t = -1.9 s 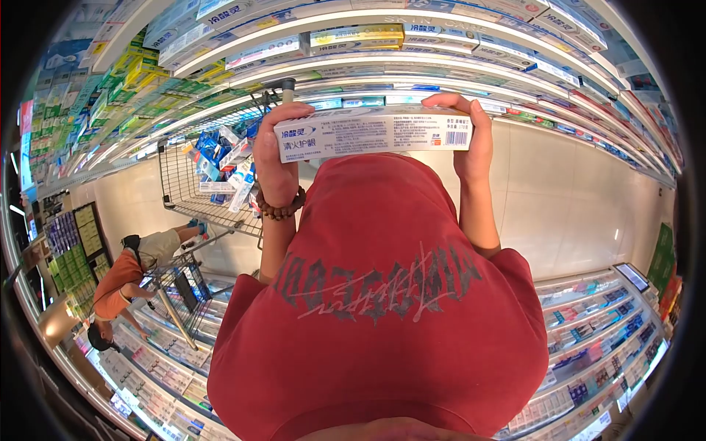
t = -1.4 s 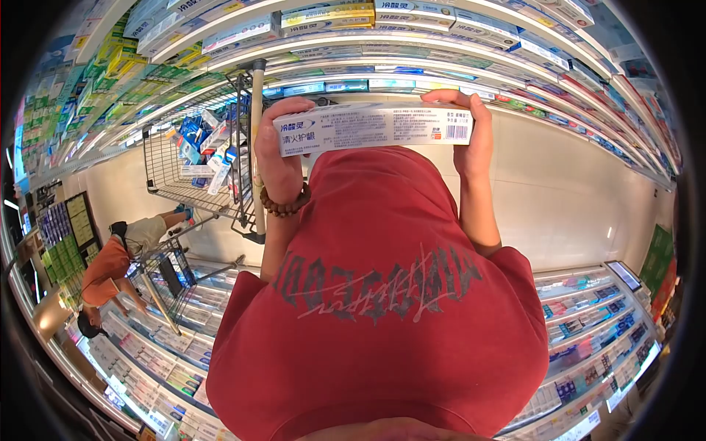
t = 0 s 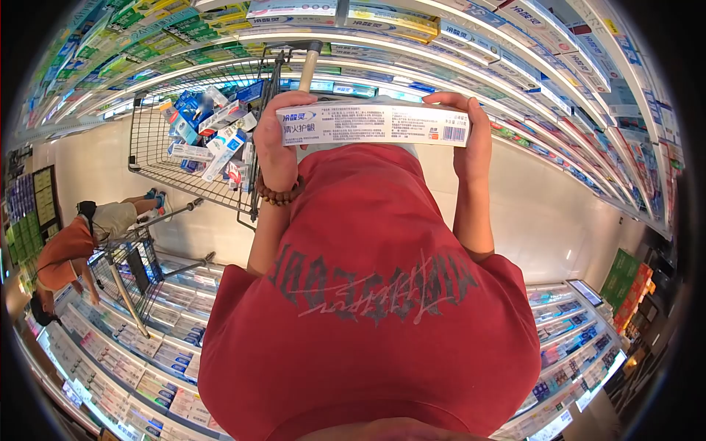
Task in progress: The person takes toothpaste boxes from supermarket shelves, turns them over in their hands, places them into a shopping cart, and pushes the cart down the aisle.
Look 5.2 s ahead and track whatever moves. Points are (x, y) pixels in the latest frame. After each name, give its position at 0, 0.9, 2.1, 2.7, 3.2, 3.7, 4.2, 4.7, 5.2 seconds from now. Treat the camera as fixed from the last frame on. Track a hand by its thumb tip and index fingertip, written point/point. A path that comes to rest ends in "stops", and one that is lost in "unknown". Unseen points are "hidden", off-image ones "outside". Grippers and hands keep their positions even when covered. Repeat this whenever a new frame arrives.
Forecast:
white and yellow toothpaste box: (373, 123) (367, 119) (378, 149) (380, 149) (383, 149) (223, 135) (259, 106) stops
white and pink toothpaste box: (291, 10) (291, 10) (291, 10) (291, 10) (291, 10) (291, 10) (291, 10) (284, 9) (307, 31)
left hand: (264, 118)/(303, 101) (267, 110)/(306, 100) (291, 105)/(341, 120) (284, 106)/(342, 125) (304, 117)/(344, 134) (213, 149)/(230, 135) (201, 155)/(206, 138) (287, 149)/(264, 133) (290, 157)/(272, 142)
right hand: (473, 96)/(429, 100) (455, 101)/(421, 95) (460, 118)/(421, 127) (459, 115)/(420, 125) (458, 121)/(430, 117) (444, 109)/(411, 110) (392, 91)/(373, 102) (323, 19)/(315, 3) (336, 47)/(333, 25)

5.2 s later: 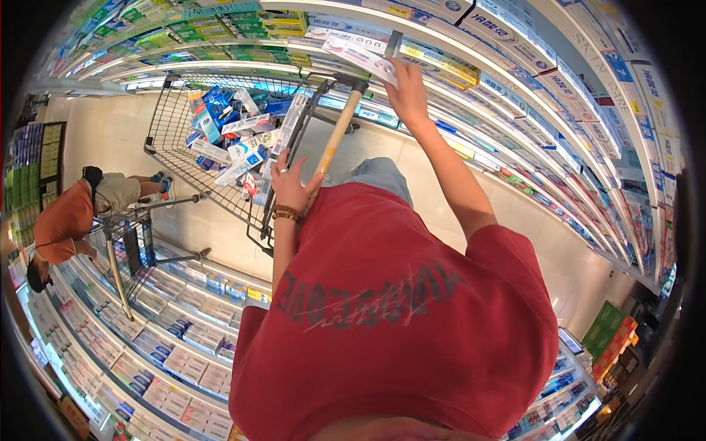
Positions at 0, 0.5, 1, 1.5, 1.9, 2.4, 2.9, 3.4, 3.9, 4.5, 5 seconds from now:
white and pink toothpaste box: (360, 57) (417, 168) (423, 173) (417, 181) (423, 184) (420, 184) (419, 181) (416, 181) (414, 177) (411, 172) (410, 172)
left hand: (321, 177)/(305, 159) (378, 169)/(361, 118) (384, 175)/(365, 121) (375, 186)/(376, 136) (381, 200)/(381, 138) (381, 192)/(380, 132) (380, 189)/(378, 134) (382, 185)/(381, 136) (381, 180)/(380, 134) stops
right hand: (388, 82)/(390, 61) (472, 170)/(477, 147) (494, 179)/(471, 161) (488, 180)/(457, 163) (497, 185)/(466, 173) (502, 180)/(468, 174) (503, 178)/(465, 170) (501, 179)/(466, 178) (498, 173)/(464, 174) stops

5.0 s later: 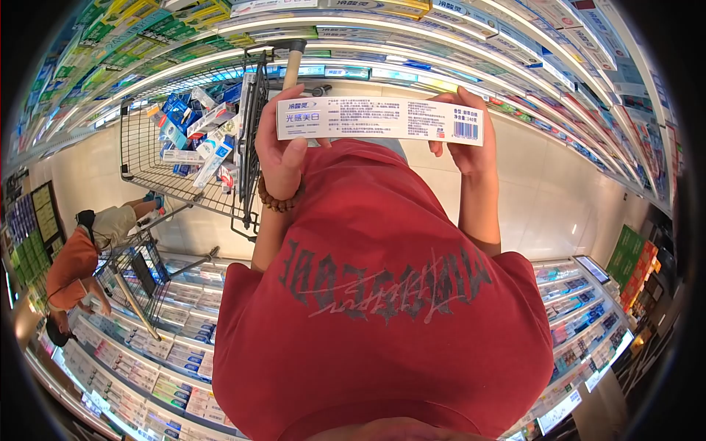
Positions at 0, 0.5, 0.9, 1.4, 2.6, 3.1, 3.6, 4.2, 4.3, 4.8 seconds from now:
white and pink toothpaste box: (379, 119) (380, 121) (384, 127) (358, 105) (93, 151) stops
green and yellow Darlie toothpaste box: hidden hidden hidden hidden hidden hidden (157, 50) (153, 35) (146, 35) (150, 69)
wire shopping cart: (193, 136) (193, 136) (193, 136) (193, 136) (184, 136) (170, 142) (147, 143) (116, 146) (113, 147) (104, 150)
left hand: (302, 139)/(297, 87) (305, 134)/(300, 91) (310, 121)/(311, 86) (270, 113)/(293, 107) (235, 139)/(226, 135) (230, 141)/(226, 152) (201, 153)/(198, 163) (158, 159)/(159, 167) (153, 158)/(155, 166) (142, 159)/(145, 165)
right hand: (465, 90)/(426, 103) (470, 92)/(437, 107) (475, 94)/(444, 105) (453, 83)/(416, 107) (376, 93)/(361, 105) (300, 115)/(292, 111) (227, 50)/(220, 31) (193, 16)/(193, 8) (188, 16)/(185, 8) (187, 73)/(184, 53)

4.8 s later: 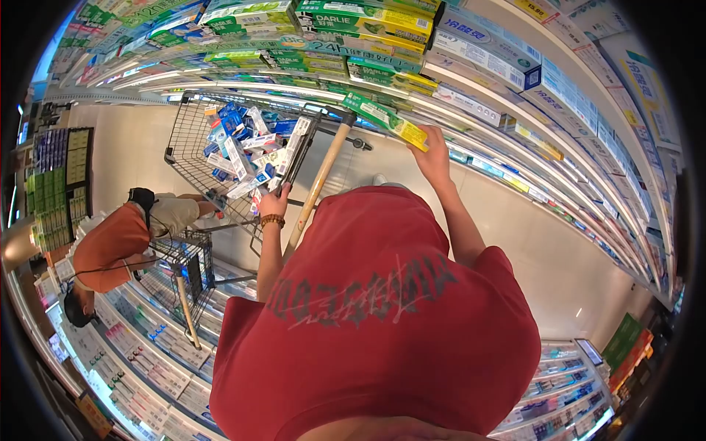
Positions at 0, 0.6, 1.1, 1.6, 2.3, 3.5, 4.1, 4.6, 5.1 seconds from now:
green and yellow Darlie toothpaste box: (386, 120) (324, 169) (312, 179) (321, 193) (340, 204) (343, 197) (344, 199) (311, 156) (226, 165)
wire shopping cart: (239, 151) (228, 153) (222, 147) stops
left hand: (289, 184)/(282, 189) (275, 178)/(267, 189) (266, 170)/(258, 178) (239, 180)/(258, 145) (256, 192)/(287, 179) (256, 186)/(284, 182) (273, 166)/(300, 177) (239, 164)/(253, 162) (214, 167)/(222, 161)
right hand: (412, 145)/(420, 126) (368, 169)/(375, 152) (367, 174)/(364, 170) (372, 184)/(363, 183) (399, 200)/(370, 207) (398, 199)/(369, 199) (407, 197)/(370, 192) (378, 186)/(360, 175) (378, 171)/(364, 164)

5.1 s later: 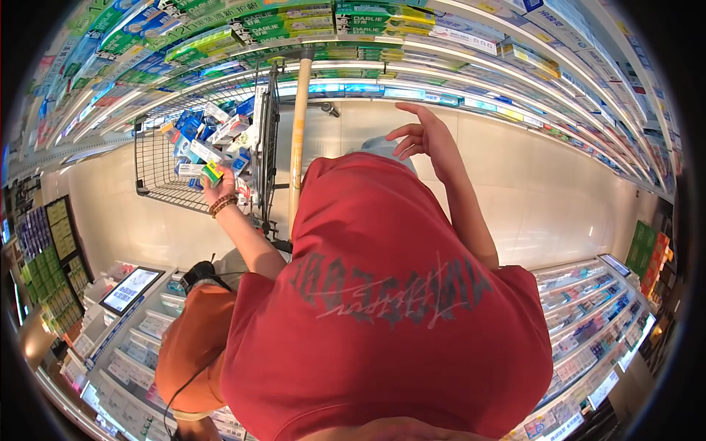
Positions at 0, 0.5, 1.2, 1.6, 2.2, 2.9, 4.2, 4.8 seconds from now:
green and yellow Darlie toothpaste box: (213, 173) (133, 170) stops
green Darlie toothpaste box with flower picture: hidden hidden (280, 22) (263, 24) (213, 80) (173, 145) (179, 143) (165, 169)
wire shopping cart: (206, 149) (206, 149) (178, 146) (157, 152) (139, 162) (119, 169) (120, 179) (119, 180)
left hand: (203, 176)/(210, 165) (203, 140)/(211, 131) (257, 123)/(250, 107) (222, 131)/(216, 121) (194, 143)/(187, 134) (155, 122)/(163, 115) (140, 143)/(154, 136) (169, 142)/(185, 135)
right hand: (425, 108)/(399, 108) (368, 78)/(361, 68) (306, 18)/(315, 13) (308, 23)/(300, 11) (233, 95)/(240, 70) (196, 118)/(199, 120) (198, 121)/(199, 122) (181, 143)/(190, 135)

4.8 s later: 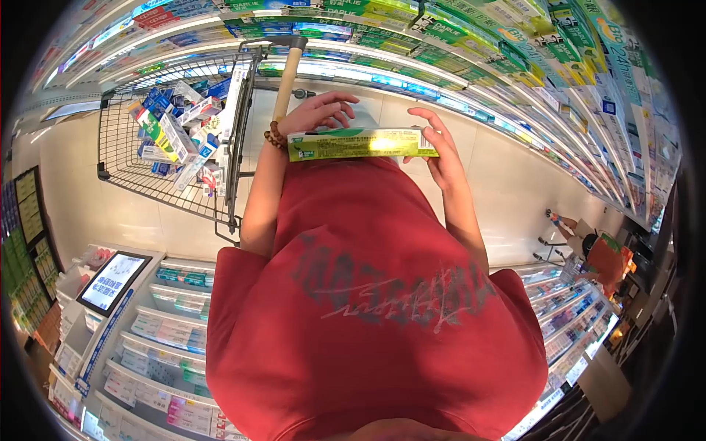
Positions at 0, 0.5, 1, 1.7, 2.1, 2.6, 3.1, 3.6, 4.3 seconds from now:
green Darlie toothpaste box with flower picture: (362, 143) (368, 126) (369, 129) (382, 123) (374, 125) (374, 127) (373, 126) (383, 123) (185, 121)
left hand: (337, 102)/(355, 101) (301, 95)/(335, 95) (303, 99)/(333, 95) (315, 99)/(332, 97) (310, 94)/(329, 105) (316, 101)/(331, 122) (312, 102)/(324, 103) (315, 119)/(346, 121) (187, 117)/(204, 79)
right hand: (427, 126)/(410, 114) (441, 112)/(421, 106) (446, 114)/(421, 120) (455, 111)/(428, 114) (445, 115)/(419, 126) (447, 112)/(415, 134) (445, 108)/(413, 127) (469, 105)/(430, 102) (433, 90)/(398, 96)

